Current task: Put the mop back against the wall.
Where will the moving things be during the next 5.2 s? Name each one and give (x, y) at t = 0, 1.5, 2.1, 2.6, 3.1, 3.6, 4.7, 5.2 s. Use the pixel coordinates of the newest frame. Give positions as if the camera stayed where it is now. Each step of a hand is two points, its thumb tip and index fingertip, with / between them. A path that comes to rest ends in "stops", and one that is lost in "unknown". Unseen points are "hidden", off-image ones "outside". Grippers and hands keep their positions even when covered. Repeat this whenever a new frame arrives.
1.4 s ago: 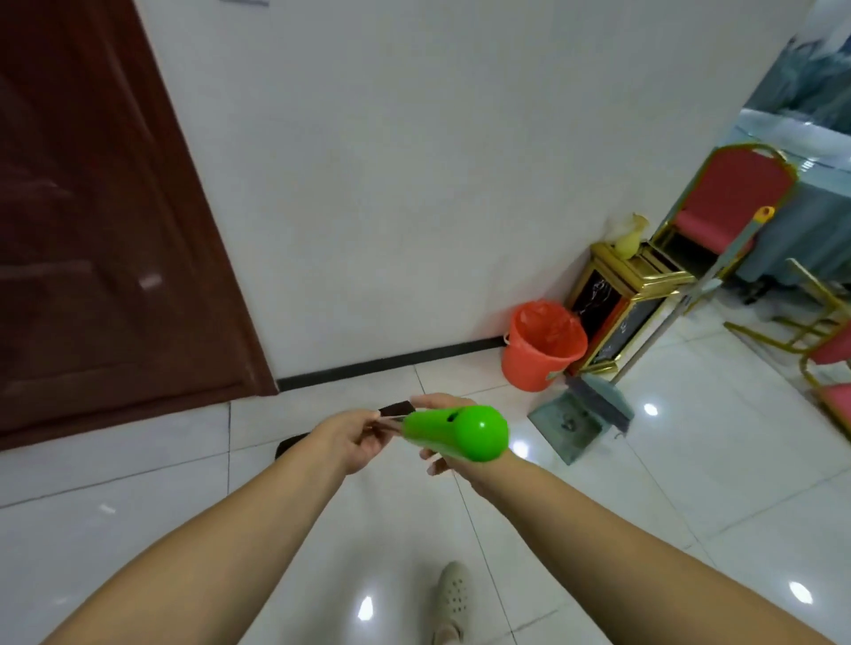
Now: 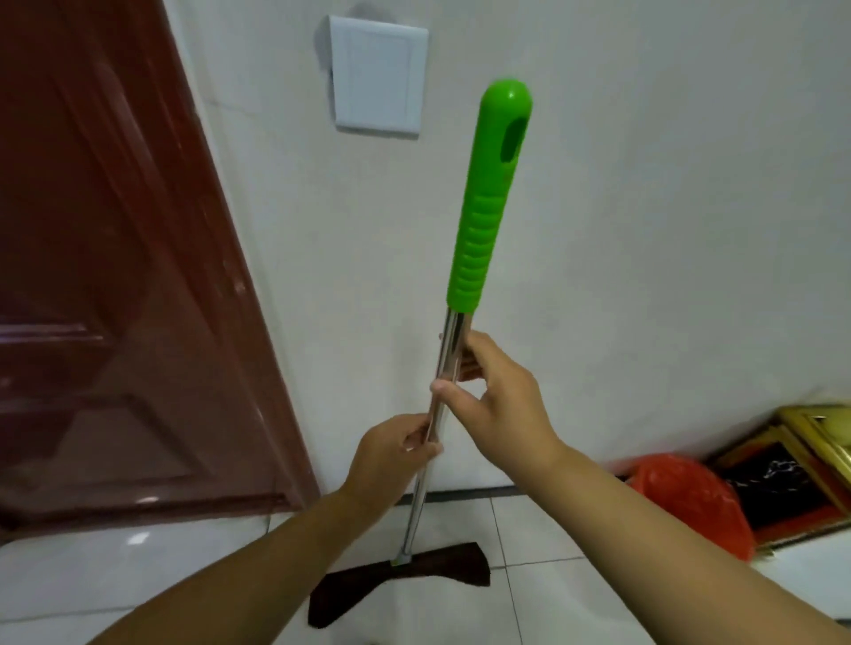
green-handled flat mop: (445, 372) (417, 350) (424, 415) stops
grey-green broom and dustpan set: (790, 624) (790, 624) (790, 624) (790, 624) (790, 624) (790, 624) (758, 620) (733, 611)
left hand: (439, 443)/(434, 454) (418, 382)/(411, 362) (512, 420)/(519, 411) outside outside outside outside outside
right hand: (429, 380)/(435, 339) (413, 335)/(423, 312) (541, 430)/(537, 416) outside outside outside outside outside

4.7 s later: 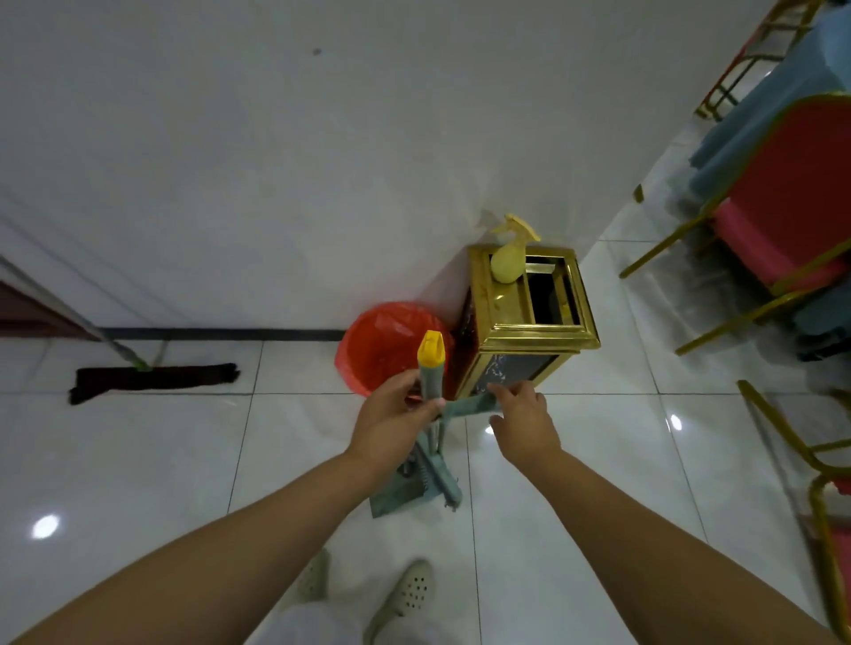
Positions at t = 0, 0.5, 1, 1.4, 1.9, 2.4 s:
grey-green broom and dustpan set: (425, 446) (314, 439) (141, 378) (159, 302) (204, 254) (211, 237)
left hand: (446, 398)/(452, 384) (298, 379)/(292, 357) (125, 307)/(106, 286) (131, 240)/(139, 220) (183, 204)/(188, 188) (195, 185)/(196, 166)
right hand: (494, 411)/(490, 381) (385, 416)/(391, 392) (239, 364)/(246, 354) (232, 297)/(243, 293) (269, 245)/(278, 237) (276, 242)/(290, 225)

